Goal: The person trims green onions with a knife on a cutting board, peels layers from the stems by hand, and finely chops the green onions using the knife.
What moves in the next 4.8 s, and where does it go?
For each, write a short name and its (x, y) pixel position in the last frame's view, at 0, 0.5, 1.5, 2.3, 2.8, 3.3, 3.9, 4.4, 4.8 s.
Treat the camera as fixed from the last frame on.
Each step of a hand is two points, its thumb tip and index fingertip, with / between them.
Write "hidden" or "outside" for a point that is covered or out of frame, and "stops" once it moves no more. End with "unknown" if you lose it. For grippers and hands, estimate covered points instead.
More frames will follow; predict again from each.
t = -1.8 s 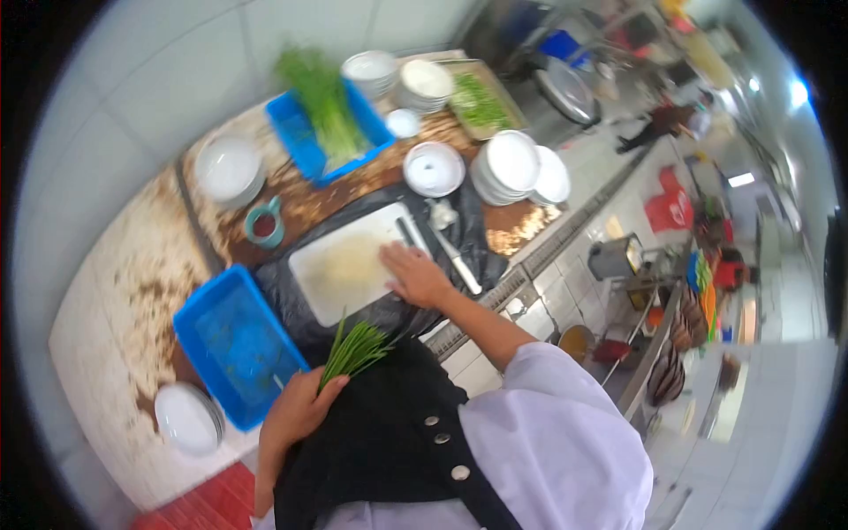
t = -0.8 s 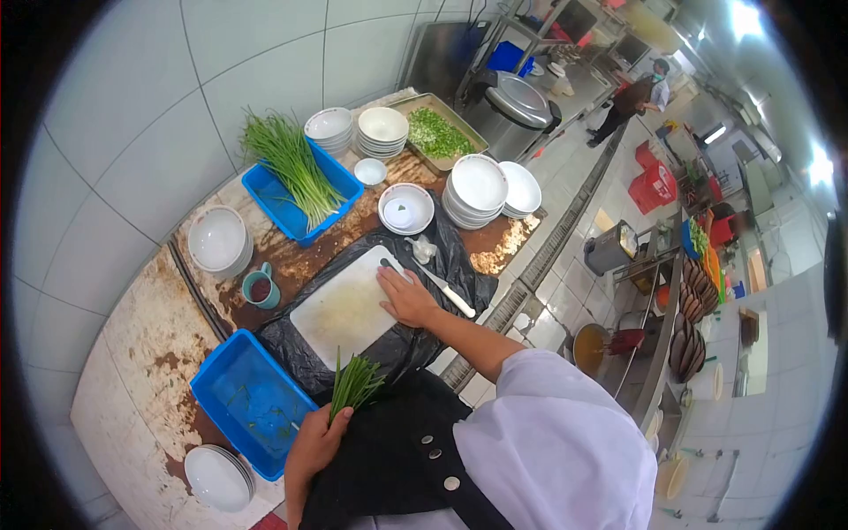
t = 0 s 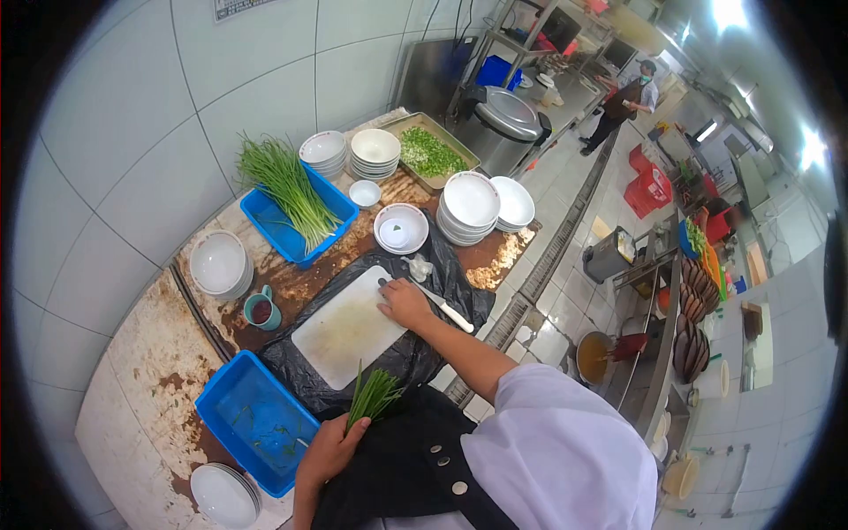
bunch of green onions: (362, 407) (363, 405) (365, 406) (383, 404) (396, 403) (417, 394) (434, 400) (401, 426) (384, 432)
left hand: (367, 418)/(359, 429) (366, 418)/(359, 428) (367, 420)/(361, 428) (383, 413)/(372, 431) (397, 412)/(381, 430) (413, 404)/(396, 421) (437, 412)/(416, 428) (425, 427)/(408, 436) (409, 430)/(397, 436)
right hand: (381, 308)/(383, 292) (381, 306)/(382, 291) (382, 307)/(383, 291) (384, 310)/(384, 294) (383, 307)/(382, 292) (456, 307)/(432, 305) (481, 294)/(456, 290) (408, 303)/(404, 292) (388, 296)/(387, 292)

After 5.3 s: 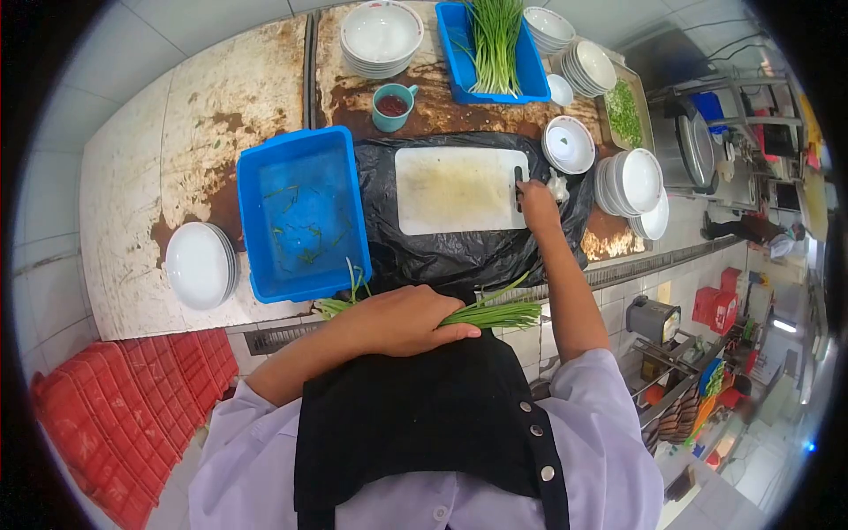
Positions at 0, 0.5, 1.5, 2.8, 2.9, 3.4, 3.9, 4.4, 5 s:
bunch of green onions: (437, 315) (437, 315) (463, 362) (600, 361) (599, 370) (592, 375) (581, 384) (618, 401) (609, 407)
left hand: (476, 334)/(444, 326) (473, 334)/(441, 328) (483, 389)/(472, 368) (645, 326)/(627, 343) (643, 331)/(628, 346) (627, 316)/(618, 334) (541, 238)/(535, 274) (637, 360)/(629, 356) unknown
right hand: (521, 190)/(519, 187) (520, 200)/(520, 198) (384, 176)/(379, 168) (547, 410)/(545, 388) (553, 418)/(548, 389) (565, 418)/(563, 412) (563, 423)/(558, 416) (594, 413)/(584, 416) (584, 418)/(577, 418)

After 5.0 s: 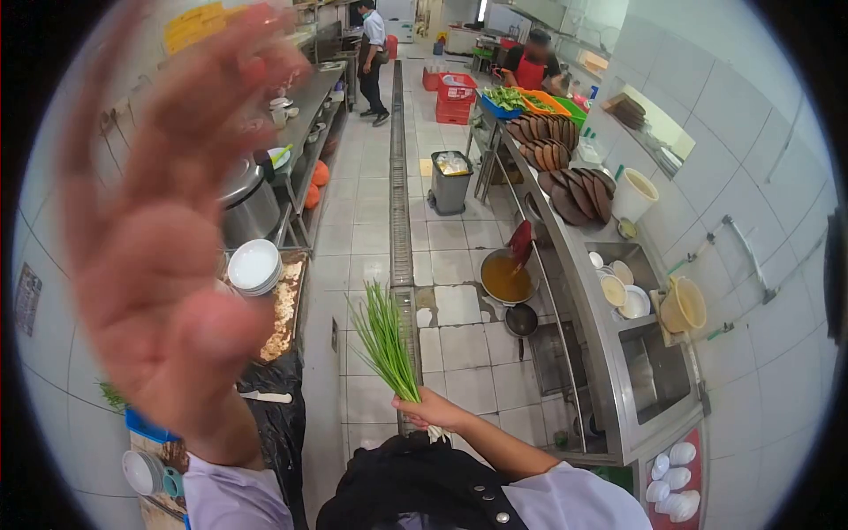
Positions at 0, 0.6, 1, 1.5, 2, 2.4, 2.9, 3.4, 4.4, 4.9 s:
bunch of green onions: (394, 360) (387, 362) (387, 364) (337, 382) (352, 431) (305, 411) (246, 451) (158, 472) stops
right hand: (393, 404)/(400, 407) (388, 406)/(395, 410) (387, 407)/(392, 409) (396, 417)/(390, 402) (393, 432)/(389, 417) (331, 404)/(331, 385) (255, 425)/(256, 404) (109, 431)/(108, 427) (140, 467)/(139, 465) (142, 463)/(143, 461)

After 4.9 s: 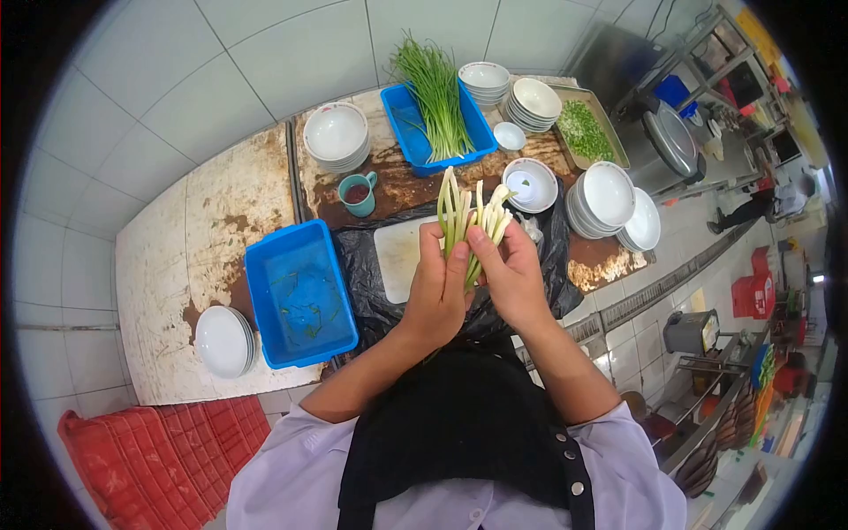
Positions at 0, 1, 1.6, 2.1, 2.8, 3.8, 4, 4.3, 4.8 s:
bunch of green onions: (466, 252) (478, 262) (484, 266) (465, 278) (442, 274) (470, 273) (484, 286) (510, 308) (497, 344)
left hand: (460, 242)/(464, 234) (471, 257)/(475, 257) (480, 271)/(489, 276) (480, 292)/(488, 246) (465, 262)/(474, 267) (498, 266)/(507, 262) (512, 284)/(519, 283) (539, 312)/(542, 301) (523, 311)/(508, 330)
right hand: (474, 230)/(464, 219) (487, 226)/(475, 224) (484, 226)/(468, 225) (472, 231)/(458, 227) (517, 201)/(492, 187) (511, 225)/(508, 197) (542, 236)/(540, 197) (572, 269)/(559, 233) (534, 291)/(543, 282)

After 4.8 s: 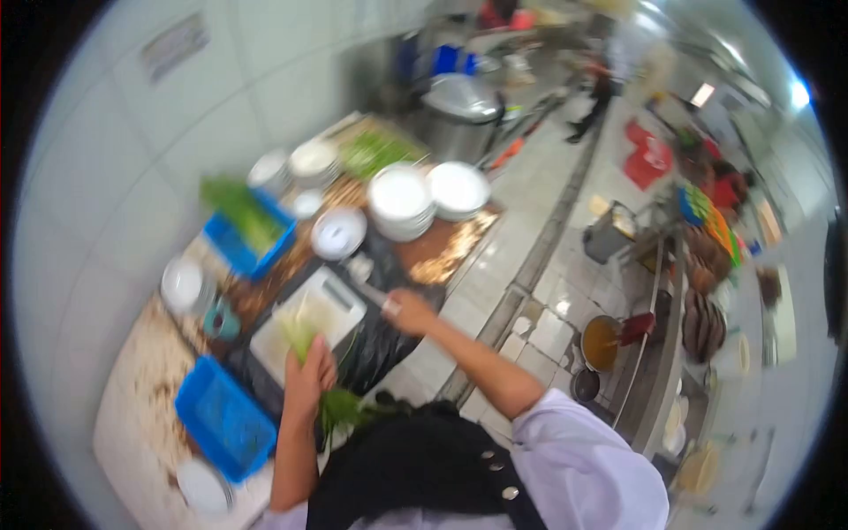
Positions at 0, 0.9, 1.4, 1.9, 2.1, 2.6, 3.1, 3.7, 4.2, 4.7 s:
bunch of green onions: (318, 371) (449, 410) (474, 440) (473, 469) (483, 478) (471, 460) (460, 422) (445, 414) (449, 429) (451, 441)
white-handled knife: (384, 302) (477, 379) (529, 401) (541, 473) (556, 495) (561, 504) (547, 466) (528, 467) (517, 477) (521, 484)
left hand: (320, 336)/(321, 356) (463, 417)/(458, 402) (493, 425)/(495, 438) (486, 491)/(503, 466) (493, 492)/(507, 475) (487, 478)/(488, 474) (485, 436)/(488, 435) (474, 431)/(478, 424) (475, 452)/(478, 444) (478, 463)/(481, 456)
right hand: (384, 311)/(390, 299) (465, 379)/(461, 390) (494, 424)/(485, 403) (502, 461)/(507, 456) (516, 485)/(531, 468) (524, 483)/(523, 477) (507, 445)/(511, 438) (509, 470)/(511, 456) (502, 478)/(510, 468) (501, 484)/(508, 471)

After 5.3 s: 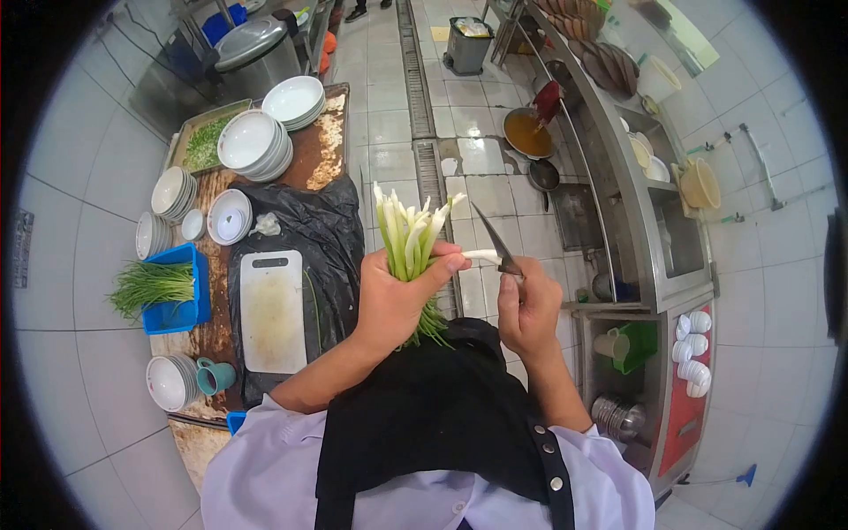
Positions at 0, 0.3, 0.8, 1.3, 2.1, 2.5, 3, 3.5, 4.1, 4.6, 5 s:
white-handled knife: (506, 261) (507, 254) (496, 253) (479, 256) (513, 233) (513, 223) (509, 222) (501, 229) (500, 236) (494, 241) (487, 244)
left hand: (456, 256)/(456, 251) (459, 265)/(459, 258) (459, 264)/(459, 256) (457, 259)/(453, 253) (434, 241)/(440, 246) (451, 255)/(451, 241) (444, 241)/(447, 233) (448, 247)/(451, 240) (450, 250)/(450, 242) (444, 249)/(445, 240) (438, 243)/(438, 234)
right hand: (504, 275)/(503, 264) (500, 275)/(495, 272) (494, 273)/(492, 271) (479, 275)/(478, 266) (479, 261)/(483, 228) (472, 245)/(470, 238) (495, 240)/(483, 212) (503, 245)/(478, 231) (497, 254)/(482, 237) (494, 258)/(482, 242) (490, 261)/(478, 248)

